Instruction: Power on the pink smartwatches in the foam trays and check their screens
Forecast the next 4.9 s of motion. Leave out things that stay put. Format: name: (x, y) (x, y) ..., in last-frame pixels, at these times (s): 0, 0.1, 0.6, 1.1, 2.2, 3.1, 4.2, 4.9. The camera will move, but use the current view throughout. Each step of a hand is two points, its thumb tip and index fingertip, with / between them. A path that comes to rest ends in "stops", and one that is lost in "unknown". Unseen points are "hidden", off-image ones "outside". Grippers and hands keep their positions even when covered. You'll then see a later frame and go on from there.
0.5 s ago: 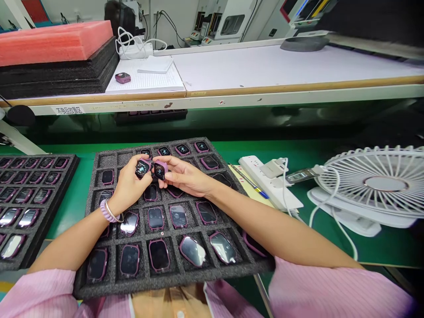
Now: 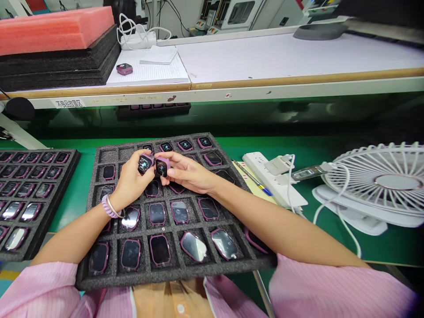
pink smartwatch: (144, 163) (144, 164) (145, 164) (146, 165) (152, 164) (152, 163) (154, 165) (130, 179)

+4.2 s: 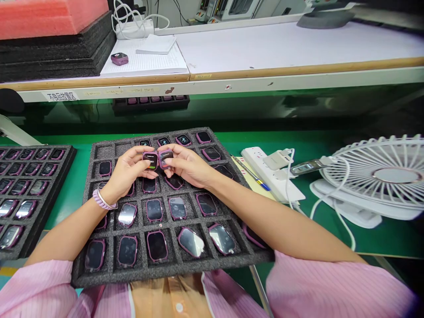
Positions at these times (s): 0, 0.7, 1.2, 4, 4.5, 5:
pink smartwatch: (150, 161) (124, 174) (68, 201) hidden hidden (102, 110)
pink smartwatch: (166, 159) hidden hidden hidden hidden (242, 90)

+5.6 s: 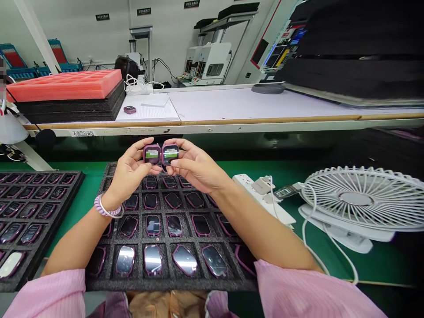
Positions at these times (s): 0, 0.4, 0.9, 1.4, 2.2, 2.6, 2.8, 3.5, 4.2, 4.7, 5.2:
pink smartwatch: (152, 155) (152, 156) (153, 104) (152, 107) (156, 104) (156, 106) (156, 106) (158, 108) (158, 103) (126, 92) (92, 82)
pink smartwatch: (170, 154) (171, 155) (172, 108) (179, 109) (177, 108) (177, 110) (176, 110) (176, 111) (186, 106) (207, 91) (246, 62)
left hand: (155, 165)/(152, 140) (156, 161)/(154, 141) (146, 116)/(152, 91) (156, 119)/(148, 89) (166, 118)/(153, 89) (166, 121)/(154, 93) (164, 122)/(154, 93) (167, 115)/(155, 97) (155, 115)/(152, 95) unknown
right hand: (169, 166)/(166, 145) (164, 161)/(165, 146) (176, 95)/(170, 97) (185, 93)/(175, 94) (178, 125)/(173, 94) (177, 116)/(172, 97) (176, 118)/(172, 98) (174, 121)/(172, 98) (187, 105)/(180, 93) unknown

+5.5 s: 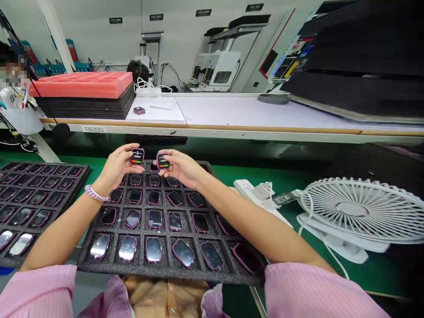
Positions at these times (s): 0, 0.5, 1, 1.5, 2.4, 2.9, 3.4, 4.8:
pink smartwatch: (137, 156) (125, 166) stops
pink smartwatch: (163, 161) (146, 166) (135, 165) hidden hidden (139, 165) stops
pink smartwatch: (154, 167) (154, 167) (154, 167) (154, 167) (150, 170) (151, 176) (150, 178) (152, 180)
pink smartwatch: hidden hidden hidden (172, 169) (169, 174) (165, 179) (164, 180) (165, 183)
left hand: (135, 154)/(139, 146) (130, 168)/(129, 158) (125, 171)/(125, 160) (152, 165)/(148, 167) (156, 175)/(153, 169) (157, 180)/(155, 170) (156, 180)/(155, 170) (158, 184)/(158, 173)
right hand: (160, 156)/(159, 153) (146, 166)/(145, 160) (135, 171)/(133, 162) (167, 162)/(170, 163) (163, 171)/(163, 166) (166, 182)/(161, 170) (167, 184)/(159, 171) (169, 185)/(162, 174)

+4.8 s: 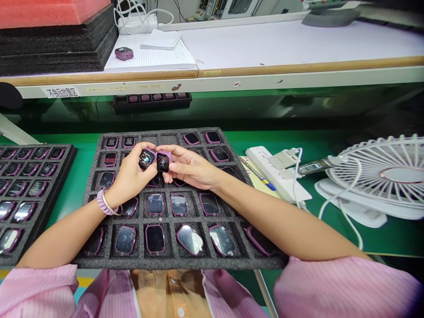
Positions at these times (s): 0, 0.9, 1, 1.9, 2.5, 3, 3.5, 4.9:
pink smartwatch: (164, 162) (163, 162) (163, 162) (170, 155) stops
left hand: (154, 164)/(154, 149) (154, 164)/(155, 149) (154, 164)/(155, 149) (153, 151)/(152, 145) (155, 163)/(152, 150) (157, 163)/(153, 150) (157, 164)/(155, 149) (161, 164)/(156, 149)
right hand: (169, 167)/(159, 150) (169, 168)/(158, 152) (169, 168)/(157, 152) (169, 154)/(163, 145) (166, 164)/(163, 149) stops

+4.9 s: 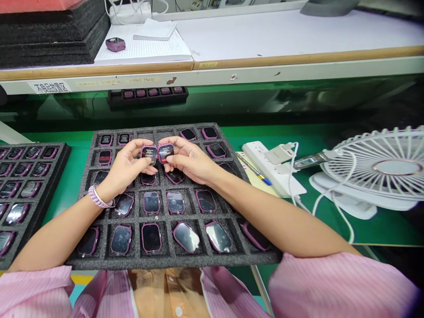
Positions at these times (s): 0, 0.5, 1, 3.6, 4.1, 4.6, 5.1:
pink smartwatch: (149, 155) (139, 151) (101, 136) hidden hidden (130, 132) (145, 144)
pink smartwatch: (166, 153) hidden hidden hidden hidden (251, 107) (170, 143)

